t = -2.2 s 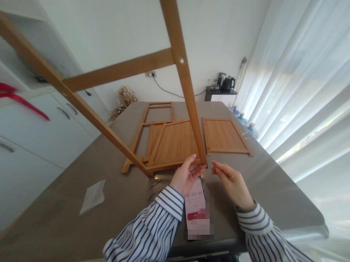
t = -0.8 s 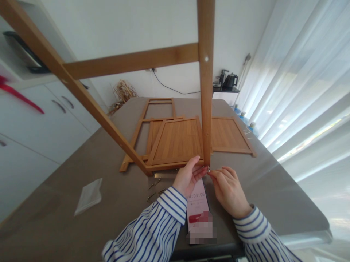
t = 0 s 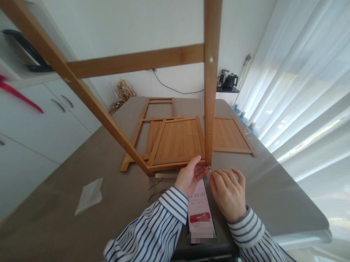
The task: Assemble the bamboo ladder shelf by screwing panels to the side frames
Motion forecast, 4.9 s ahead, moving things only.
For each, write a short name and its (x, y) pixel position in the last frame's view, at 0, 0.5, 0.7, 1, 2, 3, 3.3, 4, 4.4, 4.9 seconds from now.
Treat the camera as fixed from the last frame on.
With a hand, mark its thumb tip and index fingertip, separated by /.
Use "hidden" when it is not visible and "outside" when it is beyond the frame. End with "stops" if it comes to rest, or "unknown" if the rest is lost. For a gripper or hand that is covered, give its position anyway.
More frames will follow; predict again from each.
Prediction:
bamboo ladder side frame: (137, 61) (139, 62) (139, 61) (141, 62) (142, 63) (149, 60) (146, 60) (147, 59) (143, 61) (145, 61)
silver hex key: (211, 171) (211, 171) (211, 171) (210, 171) (204, 172) (203, 170) (202, 168) (203, 167) (205, 164) (216, 170)
right hand: (214, 179)/(211, 177) (213, 178)/(211, 178) (212, 176)/(211, 179) (212, 174)/(211, 177) (210, 169)/(207, 171) (209, 166)/(210, 167) (211, 170)/(209, 167) (211, 174)/(210, 180) (210, 171)/(210, 177) (210, 167)/(208, 171)

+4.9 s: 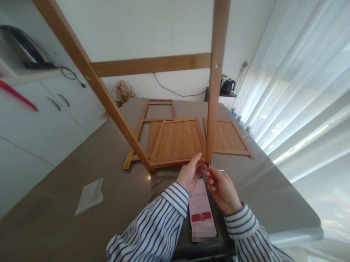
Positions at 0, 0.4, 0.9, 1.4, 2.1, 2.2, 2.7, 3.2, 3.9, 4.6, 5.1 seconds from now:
silver hex key: (217, 170) (215, 171) (214, 170) (209, 167) (202, 170) (203, 169) (215, 165) (216, 170) (207, 167) (201, 171) (202, 171)
right hand: (211, 168)/(209, 171) (212, 168)/(208, 170) (213, 176)/(216, 174) (211, 169)/(208, 174) (211, 173)/(211, 170) (209, 176)/(212, 171) (209, 169)/(210, 177) (211, 174)/(207, 182) (211, 172)/(210, 178) (208, 167)/(205, 171) (209, 175)/(207, 167)

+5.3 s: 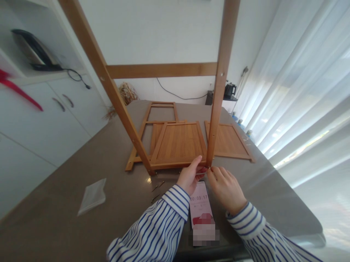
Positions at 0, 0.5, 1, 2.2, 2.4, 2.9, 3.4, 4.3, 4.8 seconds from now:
bamboo ladder side frame: (162, 71) (165, 71) (167, 71) (165, 70) (165, 71) (167, 69) (167, 67) (166, 65) (171, 66)
silver hex key: (206, 171) (209, 167) (217, 171) (215, 173) (211, 172) (209, 171) (209, 173) (203, 171) (214, 167)
right hand: (211, 178)/(208, 176) (210, 173)/(209, 175) (209, 169)/(208, 175) (215, 180)/(219, 167) (213, 178)/(210, 173) (209, 173)/(207, 174) (209, 171)/(208, 171) (208, 178)/(209, 174) (211, 173)/(210, 178)

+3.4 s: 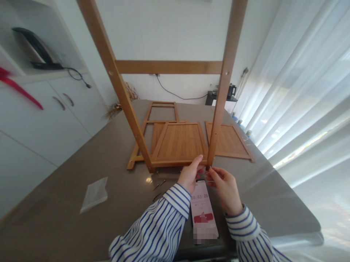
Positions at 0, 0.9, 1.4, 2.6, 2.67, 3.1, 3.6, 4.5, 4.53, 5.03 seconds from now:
bamboo ladder side frame: (169, 67) (169, 65) (173, 66) (175, 67) (176, 67) (177, 67) (180, 65) stops
silver hex key: (209, 172) (204, 170) (215, 166) (211, 172) (212, 172) (209, 171) (202, 174) (201, 170) (201, 169) (215, 170)
right hand: (210, 170)/(209, 170) (209, 177)/(210, 173) (212, 172)/(211, 177) (214, 175)/(213, 177) (214, 175)/(213, 177) (211, 173)/(210, 177) (208, 170)/(206, 173) (210, 176)/(210, 180) (210, 176)/(210, 180) (209, 169)/(204, 176)

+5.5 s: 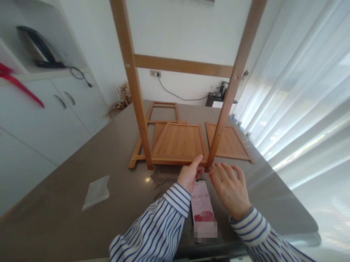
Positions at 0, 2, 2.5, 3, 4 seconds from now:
silver hex key: (213, 170) (204, 171) (210, 168) (216, 171) (210, 170)
right hand: (216, 178)/(212, 169) (212, 178)/(212, 176) (211, 172)/(211, 178) (213, 170)/(207, 174) (212, 174)/(210, 174)

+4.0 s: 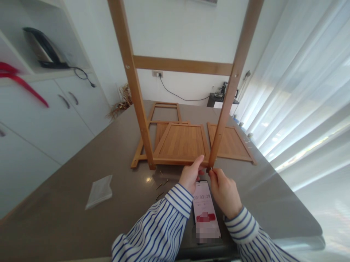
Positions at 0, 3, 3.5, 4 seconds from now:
bamboo ladder side frame: (183, 65) hidden (182, 63) (165, 65)
right hand: (213, 174)/(211, 174) (210, 169)/(201, 176) stops

